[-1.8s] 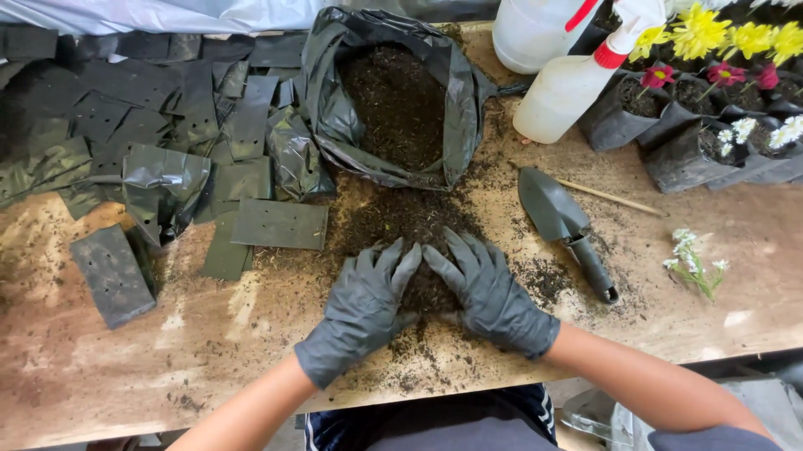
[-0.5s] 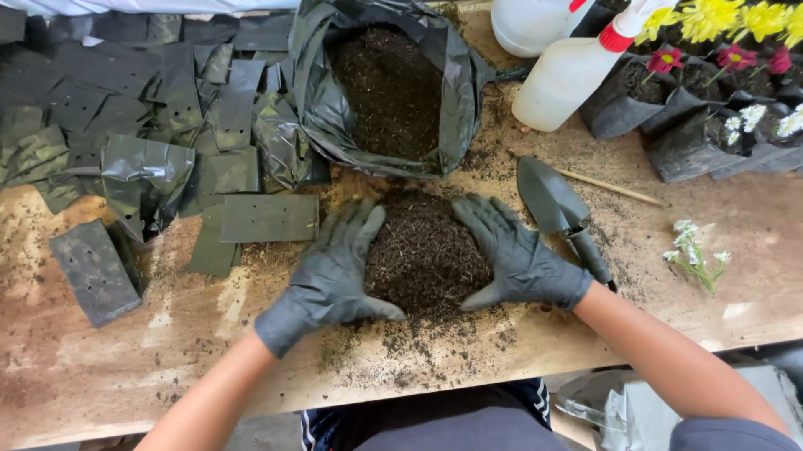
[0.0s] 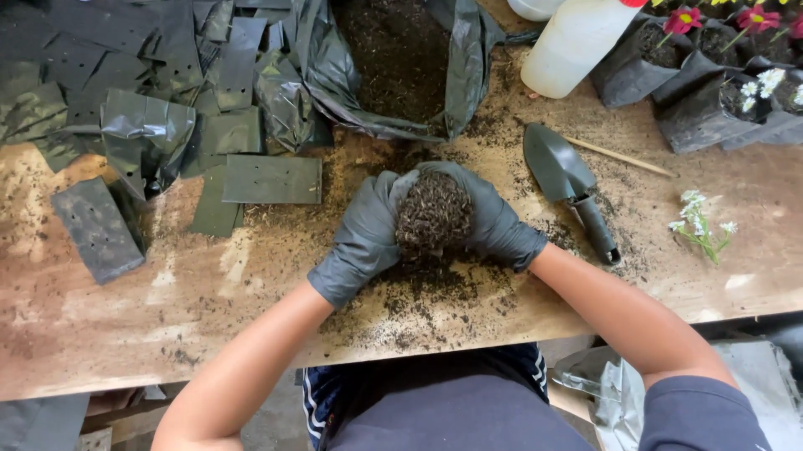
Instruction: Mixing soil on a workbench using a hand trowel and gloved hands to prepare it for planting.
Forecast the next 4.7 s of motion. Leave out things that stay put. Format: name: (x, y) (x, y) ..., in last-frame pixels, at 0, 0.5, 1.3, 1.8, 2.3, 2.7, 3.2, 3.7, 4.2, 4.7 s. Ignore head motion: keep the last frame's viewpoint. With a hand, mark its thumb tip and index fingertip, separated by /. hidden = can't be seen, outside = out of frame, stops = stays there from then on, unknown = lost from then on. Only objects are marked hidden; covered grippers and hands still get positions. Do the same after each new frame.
pile of dark potting soil: (432, 218) (442, 205) (424, 223) (428, 228) (433, 232) (423, 240) (427, 220) (428, 224) (418, 231) (424, 220)
left hand: (416, 183)/(415, 184) (429, 201)/(424, 132) (403, 225)/(410, 177) (401, 208)/(414, 185) (414, 292)/(409, 175) (410, 282)/(410, 182) (406, 173)/(422, 175) (422, 279)/(412, 162) (383, 260)/(406, 190) (405, 230)/(416, 152)
right hand: (422, 254)/(426, 159) (450, 212)/(443, 138) (417, 230)/(427, 168) (427, 243)/(422, 188) (473, 274)/(446, 161) (445, 275)/(415, 169) (438, 171)/(413, 169) (455, 262)/(434, 143) (417, 257)/(415, 171) (426, 228)/(422, 171)

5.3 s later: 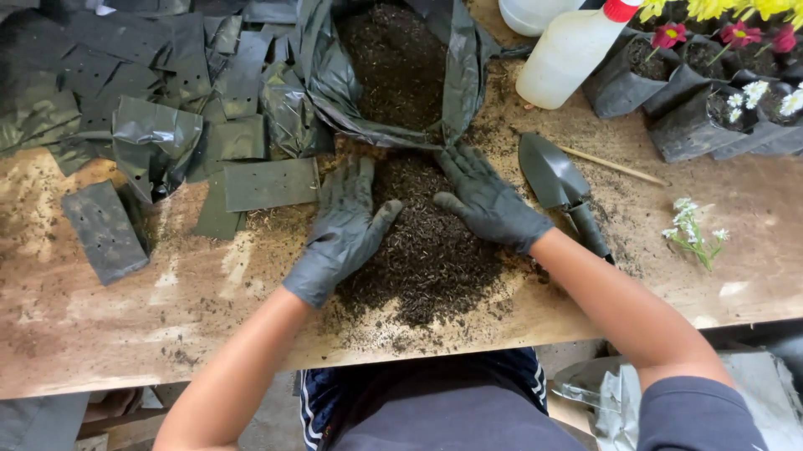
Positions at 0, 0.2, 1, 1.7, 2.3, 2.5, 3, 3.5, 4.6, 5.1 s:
pile of dark potting soil: (422, 243) (425, 251) (428, 245) (433, 225) (408, 244) (424, 228) (401, 237) (432, 233) (427, 243) (432, 239)
left hand: (404, 204)/(373, 156) (407, 186)/(377, 154) (416, 310)/(401, 196) (405, 255)/(401, 184) (339, 190)/(356, 172) (344, 196)/(357, 171) (395, 229)/(379, 168) (428, 246)/(405, 186) (421, 289)/(406, 178) (425, 243)/(420, 185)
right hand: (429, 198)/(435, 153) (419, 175)/(419, 143) (445, 309)/(433, 191) (434, 220)/(424, 178) (404, 247)/(397, 227) (357, 311)/(350, 272) (420, 265)/(409, 207) (414, 270)/(422, 175) (445, 281)/(418, 167) (441, 241)/(422, 173)

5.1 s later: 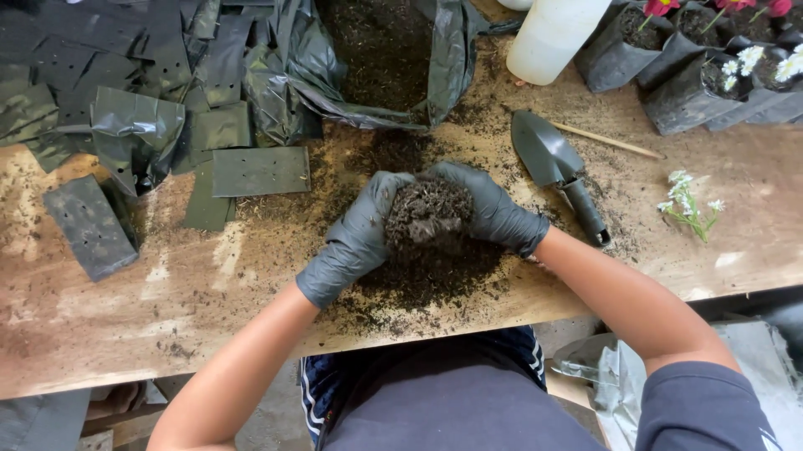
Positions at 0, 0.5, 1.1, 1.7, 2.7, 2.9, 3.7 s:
pile of dark potting soil: (428, 223) (428, 223) (420, 217) (415, 218) (416, 227) (410, 221) (435, 208)
left hand: (421, 228)/(413, 169) (421, 241)/(401, 146) (409, 253)/(403, 166) (403, 179)/(391, 127) (397, 288)/(384, 170) (412, 261)/(397, 168) (434, 201)/(402, 112)
right hand: (436, 225)/(414, 157) (459, 256)/(433, 140) (412, 233)/(414, 159) (436, 178)/(419, 129) (440, 281)/(421, 160) (423, 265)/(411, 151) (450, 193)/(435, 114)

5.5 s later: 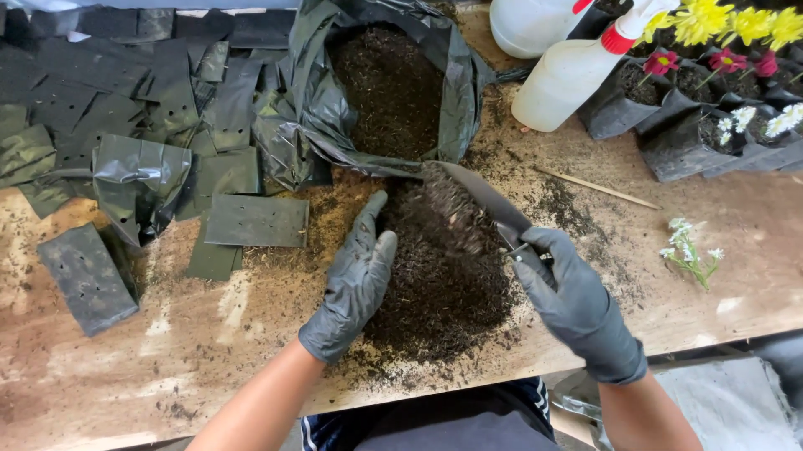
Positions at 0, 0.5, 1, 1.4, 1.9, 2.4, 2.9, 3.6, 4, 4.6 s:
dark hand trowel: (502, 220) (458, 261) (511, 372) (456, 327) (399, 336) (524, 250) (475, 214) (518, 278) (488, 251) (475, 257)
pile of dark potting soil: (437, 269) (426, 274) (431, 267) (426, 259) (418, 254) (430, 261) (433, 265) (441, 264) (431, 263) (423, 260)
left hand: (401, 254)/(379, 199) (361, 227)/(362, 193) (374, 228)/(376, 195) (366, 221)/(372, 189) (304, 196)/(347, 171) (371, 220)/(374, 188) (395, 201)/(399, 167) (401, 241)/(392, 199) (373, 235)/(372, 197) (366, 240)/(369, 203)
right hand: (519, 266)/(520, 245) (492, 291)/(483, 262) (557, 386)/(545, 374) (502, 335)/(499, 325) (437, 362)/(439, 349) (556, 287)/(554, 271) (488, 239)/(492, 222) (531, 325)/(527, 289) (504, 292)/(506, 275) (497, 301)/(500, 288)

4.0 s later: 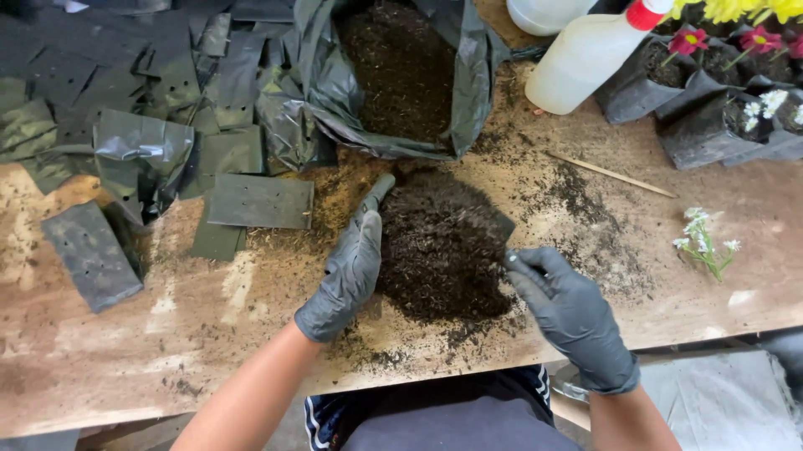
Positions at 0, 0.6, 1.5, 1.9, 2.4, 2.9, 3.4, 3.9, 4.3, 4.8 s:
dark hand trowel: (499, 238) (486, 243) (541, 310) (507, 306) (445, 335) (521, 243) (503, 228) (484, 199) (494, 203) (508, 258)
left hand: (380, 219)/(380, 179) (373, 223)/(377, 185) (378, 213)/(393, 179) (387, 223)/(397, 178) (346, 199)/(385, 176) (369, 201)/(384, 161) (409, 212)/(401, 177) (384, 177)/(419, 157) (377, 172)/(403, 139) (410, 221)/(397, 177)
right hand: (513, 280)/(516, 262) (505, 288)/(509, 275) (572, 322)/(559, 293) (541, 296)/(544, 292) (479, 340)/(498, 329) (553, 271)/(549, 283) (520, 271)/(525, 266) (503, 230)/(505, 227) (517, 246)/(518, 240) (518, 290)/(516, 290)

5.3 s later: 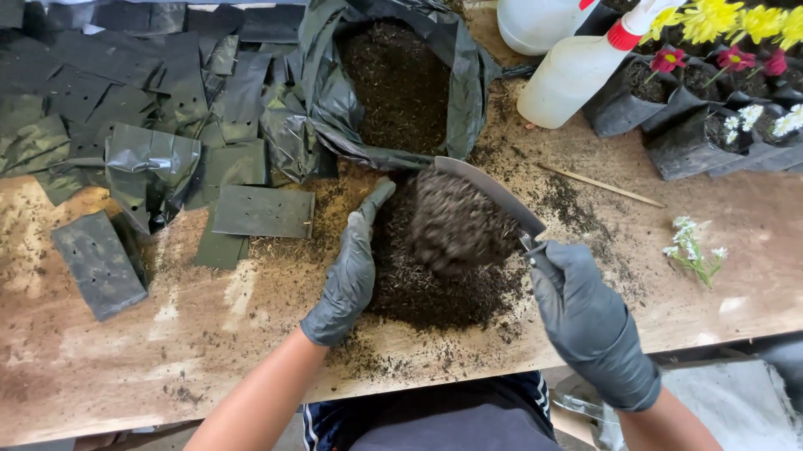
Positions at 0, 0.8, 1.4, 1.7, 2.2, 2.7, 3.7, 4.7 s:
dark hand trowel: (517, 218) (448, 303) (478, 212) (481, 213) (460, 272) (510, 242) (432, 369) (457, 247)
pile of dark potting soil: (444, 246) (423, 253) (430, 264) (428, 259) (420, 267) (432, 269) (419, 253) (430, 256)
left hand: (358, 218)/(387, 187) (332, 205)/(386, 183) (407, 184)/(393, 157) (391, 192)/(379, 168) (378, 204)/(370, 185) (367, 220)/(383, 192) (301, 196)/(359, 173) (362, 215)/(373, 185)
right hand: (538, 278)/(545, 258) (491, 322)/(491, 320) (494, 239)/(500, 231) (511, 246)/(511, 243) (499, 304)/(502, 293) (535, 284)/(541, 257) (488, 366)/(456, 356) (477, 296)/(474, 267)

